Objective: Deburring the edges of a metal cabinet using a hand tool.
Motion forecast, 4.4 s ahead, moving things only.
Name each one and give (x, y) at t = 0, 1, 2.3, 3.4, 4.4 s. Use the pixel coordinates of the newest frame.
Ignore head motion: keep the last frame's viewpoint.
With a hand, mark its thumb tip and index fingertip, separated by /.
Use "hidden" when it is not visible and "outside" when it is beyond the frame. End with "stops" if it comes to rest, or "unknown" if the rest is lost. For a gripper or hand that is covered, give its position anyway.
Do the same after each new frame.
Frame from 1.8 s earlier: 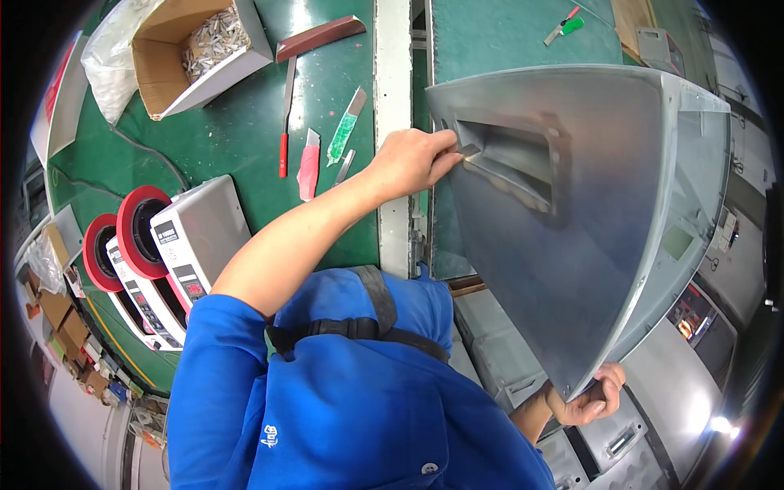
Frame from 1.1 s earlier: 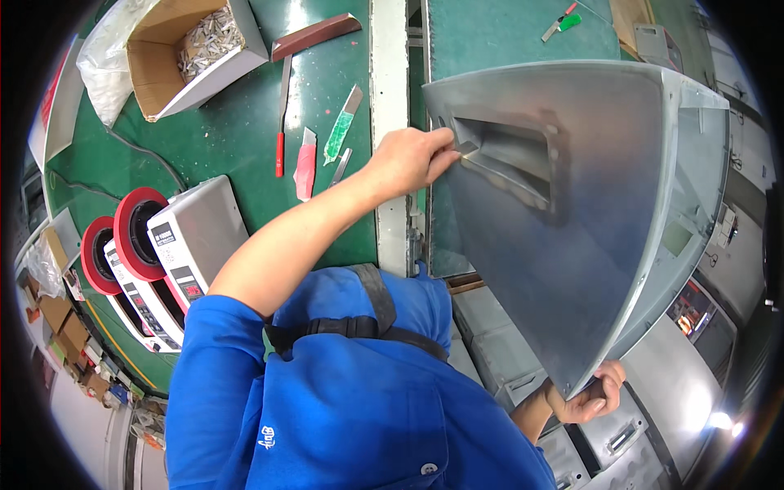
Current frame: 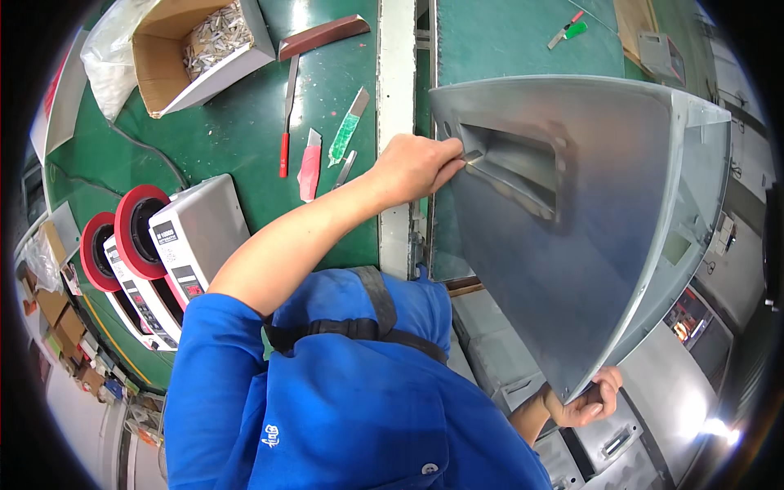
pink utility knife: (310, 167) (310, 167) (423, 171) (453, 165) (453, 160)
flat steel scraper blade: (469, 157) (459, 137) (306, 110) stops
left hand: (457, 164)/(445, 157) (449, 147)/(442, 138) (425, 183)/(427, 166) (450, 172)/(440, 172) (456, 166)/(442, 169)

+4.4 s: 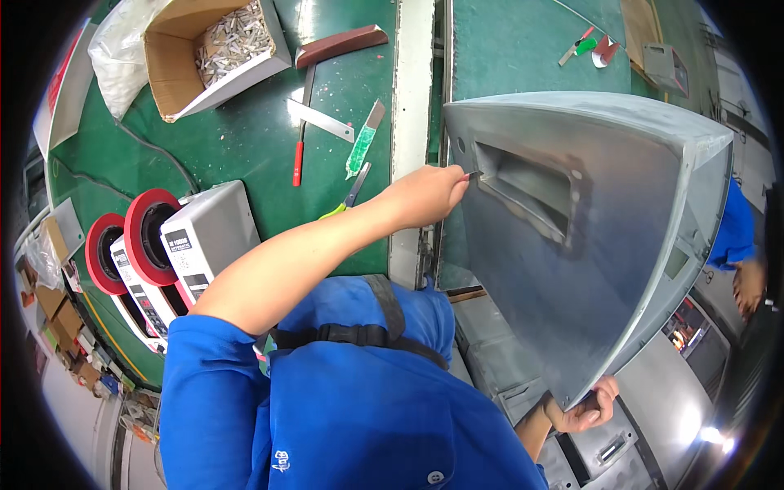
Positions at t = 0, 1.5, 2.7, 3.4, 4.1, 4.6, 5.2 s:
pink utility knife: (467, 178) (466, 186) (468, 174) (470, 186) (477, 183) (481, 188) (474, 183)

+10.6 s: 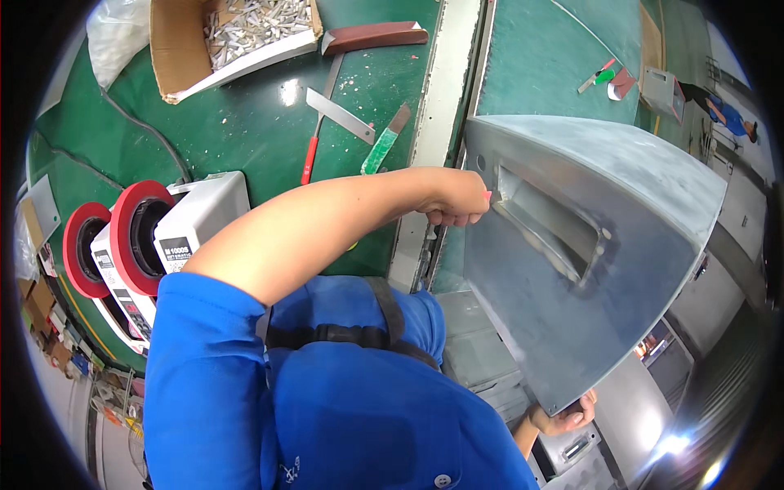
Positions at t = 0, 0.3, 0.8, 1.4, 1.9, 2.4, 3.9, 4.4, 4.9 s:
pink utility knife: (488, 196) (488, 199) (496, 200) (481, 202) (487, 201) (487, 233) (511, 241) (513, 241) (530, 257)
left hand: (482, 207)/(470, 220) (482, 206)/(465, 218) (494, 207)/(471, 212) (481, 213)/(464, 218) (488, 213)/(469, 215) (514, 215)/(500, 237) (525, 232)/(503, 253) (522, 229)/(501, 252) (539, 241)/(516, 260)

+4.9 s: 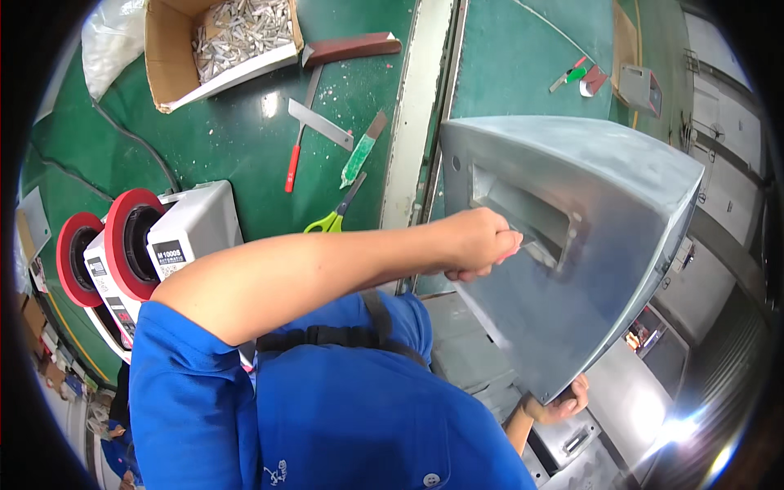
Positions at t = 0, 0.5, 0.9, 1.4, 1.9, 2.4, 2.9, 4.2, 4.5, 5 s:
pink utility knife: (508, 251) (516, 257) (509, 249) (527, 253) (529, 260) (532, 263) (531, 263) (518, 252) (516, 266) (527, 276)
left hand: (516, 235)/(495, 256) (522, 248)/(501, 265) (519, 240)/(497, 261) (516, 266)/(500, 258) (502, 273)/(502, 262) (503, 270)/(505, 258) (500, 276)/(501, 266) (505, 257)/(488, 245) (539, 255)/(521, 284) (549, 265)/(532, 292)

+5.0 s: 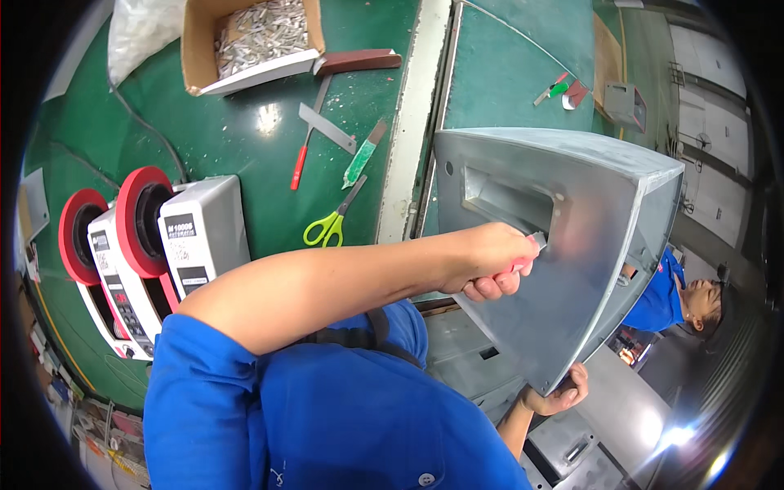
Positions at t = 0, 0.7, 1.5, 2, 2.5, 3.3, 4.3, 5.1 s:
pink utility knife: (519, 258) (530, 200) (509, 211) (524, 192) (532, 196) (530, 198) (540, 169) (534, 169)
left hand: (539, 247)/(525, 274) (540, 177)/(549, 191) (545, 197)/(533, 208) (522, 213)/(516, 210) (527, 216)/(517, 217) (531, 211)/(515, 227) (534, 184)/(524, 195) (529, 184)/(515, 193)

